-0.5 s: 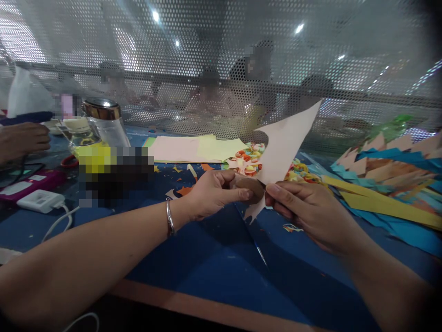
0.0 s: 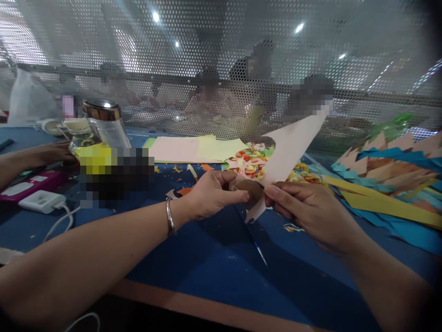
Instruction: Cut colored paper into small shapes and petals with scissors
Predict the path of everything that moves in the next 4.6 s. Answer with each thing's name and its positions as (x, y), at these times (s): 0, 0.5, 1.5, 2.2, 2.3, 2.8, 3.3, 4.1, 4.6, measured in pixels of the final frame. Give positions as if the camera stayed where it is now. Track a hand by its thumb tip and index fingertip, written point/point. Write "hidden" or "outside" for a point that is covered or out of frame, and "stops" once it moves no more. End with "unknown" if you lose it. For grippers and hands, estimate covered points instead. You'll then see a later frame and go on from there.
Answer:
pink paper sheet: (288, 152) (292, 151) (269, 164) (283, 167) (279, 164) (277, 165) (276, 165) (275, 170) (275, 166)
small scissors: (264, 189) (264, 190) (266, 182) (271, 180) (270, 180) (268, 182) (267, 182) (267, 185) (264, 189)
large brown cardboard disc: (249, 191) (245, 190) (245, 193) (247, 179) (247, 178) (252, 186) (252, 186) (249, 187) (247, 188)
left hand: (258, 198)/(245, 197) (254, 199)/(252, 199) (253, 208)/(244, 205) (260, 184)/(250, 182) (258, 182)/(249, 180) (261, 192)/(251, 187) (261, 192)/(248, 190) (255, 194)/(254, 190) (256, 198)/(256, 191)
right hand: (265, 186)/(269, 211) (264, 189)/(269, 212) (263, 188)/(264, 201) (273, 179)/(272, 198) (273, 177)/(273, 199) (270, 182)/(267, 204) (269, 184)/(270, 206) (268, 187)/(276, 212) (264, 191)/(278, 216)

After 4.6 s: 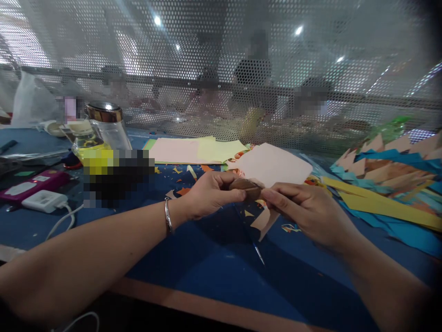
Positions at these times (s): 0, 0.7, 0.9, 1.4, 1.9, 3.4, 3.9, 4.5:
pink paper sheet: (272, 167) (276, 166) (275, 165) (272, 168) (270, 173) (268, 170) (266, 172) (257, 183)
small scissors: (261, 189) (259, 191) (259, 190) (259, 191) (261, 185) (258, 189) (258, 190) (275, 173)
large brown cardboard disc: (245, 188) (244, 190) (244, 192) (245, 190) (246, 191) (248, 193) (246, 196) (224, 212)
left hand: (254, 198)/(254, 192) (251, 205)/(255, 201) (252, 205)/(255, 203) (249, 205)/(254, 203) (249, 206)/(245, 194) (250, 206)/(256, 198) (252, 205)/(257, 199) (218, 213)/(231, 216)
right hand: (261, 191)/(275, 216) (259, 195)/(275, 217) (259, 195)/(275, 217) (258, 194)/(275, 218) (259, 192)/(260, 205) (255, 195)/(264, 213) (255, 195)/(263, 212) (273, 179)/(275, 197)

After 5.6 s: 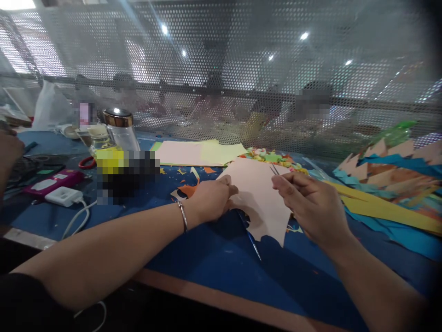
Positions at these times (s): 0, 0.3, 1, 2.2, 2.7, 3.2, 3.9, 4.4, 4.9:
pink paper sheet: (258, 194) (258, 195) (260, 148) (191, 152) stops
small scissors: (276, 172) (276, 174) (278, 173) (271, 179) (270, 180) (271, 177) (268, 180) (271, 181) (270, 184)
large brown cardboard disc: (214, 212) (211, 212) (211, 212) (211, 212) (210, 212) (200, 208) (184, 203) stops
orange paper scrap: (189, 190) (189, 190) (189, 190) (189, 190) (189, 190) (189, 190) (189, 190) (216, 187) (222, 197)
left hand: (230, 200)/(235, 194) (231, 194)/(216, 176) (226, 153)/(226, 151) (197, 192)/(200, 185) (218, 222)/(216, 203) (191, 200)/(202, 197) (187, 185)/(188, 186) (211, 183)/(212, 181) (167, 198)/(170, 198)
right hand: (271, 178)/(275, 191) (270, 178)/(276, 192) (272, 179)/(281, 193) (263, 182)/(280, 198) (264, 184)/(277, 197) (265, 185)/(276, 197) (262, 187)/(272, 200) stops

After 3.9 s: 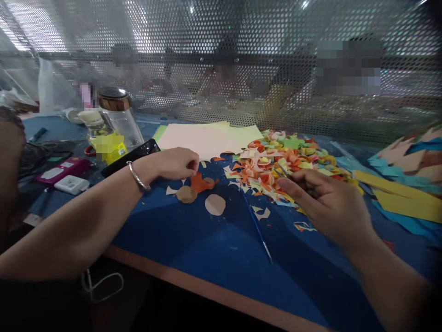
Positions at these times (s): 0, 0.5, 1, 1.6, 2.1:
small scissors: (284, 173) (288, 174) (287, 177) (287, 178) (293, 175)
orange paper scrap: (198, 184) (222, 181) (229, 189) stops
small pale pink paper scrap: (171, 191) (171, 191) (172, 188) (185, 169) (258, 134)
pale yellow paper sheet: (239, 136) (239, 136) (239, 136) (239, 136) (248, 128)
left hand: (191, 175)/(192, 176) (218, 173)/(219, 171) (170, 189)/(173, 187) (173, 172)/(172, 175) (253, 139)/(261, 135)

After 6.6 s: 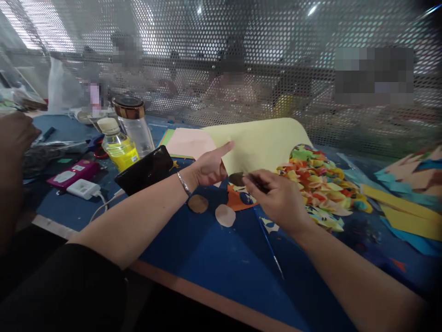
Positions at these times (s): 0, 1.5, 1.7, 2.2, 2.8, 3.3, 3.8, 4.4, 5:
small scissors: (258, 183) (270, 169) (272, 168) (271, 168) (274, 167) (269, 171) (266, 173) (266, 170) (262, 171)
small brown cardboard disc: (237, 179) (249, 169) (251, 168) (250, 168) (251, 167) (247, 157) (253, 162) (254, 163) (249, 162)
pale yellow paper sheet: (261, 144) (264, 150) (268, 150) (268, 151) (267, 150) (231, 143) (226, 147) (227, 148) (236, 142)
left hand: (235, 142)/(249, 150) (254, 163)/(259, 162) (258, 157)/(254, 168) (256, 154)/(252, 169) (262, 156)/(255, 168) (253, 154)/(245, 163) (259, 158)/(257, 161) (265, 160)/(258, 165) (262, 161)/(246, 144)
right hand: (243, 181)/(243, 186) (253, 170)/(260, 187) (254, 169)/(261, 187) (256, 169)/(261, 187) (257, 168)/(263, 187) (270, 161)/(260, 180) (266, 160)/(266, 187) (269, 159)/(264, 183) (267, 161)/(261, 185)

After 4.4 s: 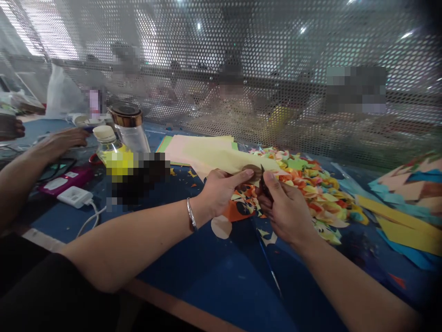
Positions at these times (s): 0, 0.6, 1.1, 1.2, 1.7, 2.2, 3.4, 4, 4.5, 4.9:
small scissors: (263, 181) (260, 181) (260, 184) (259, 183) (257, 188) (260, 186) (262, 187) (262, 188) (263, 188) (267, 188)
small brown cardboard disc: (251, 173) (246, 172) (247, 172) (246, 172) (236, 164) (241, 169) (248, 175) (248, 177) stops
pale yellow paper sheet: (224, 158) (234, 151) (236, 150) (236, 149) (228, 145) (235, 146) (241, 147) (242, 146) (246, 141) (256, 138)
left hand: (262, 171)/(255, 175) (259, 171)/(243, 154) (256, 172)/(240, 154) (255, 171)/(238, 154) (241, 165)/(228, 146) (249, 170)/(235, 153) (256, 174)/(239, 159) (256, 177)/(241, 160) (257, 179)/(244, 157) (258, 180)/(246, 157)
right hand: (266, 170)/(262, 193) (264, 172)/(258, 196) (259, 174)/(259, 197) (259, 174)/(259, 197) (255, 175)/(252, 199) (256, 174)/(256, 199) (258, 176)/(260, 200) (258, 176)/(261, 200) (261, 176)/(264, 199) (263, 175)/(266, 198)

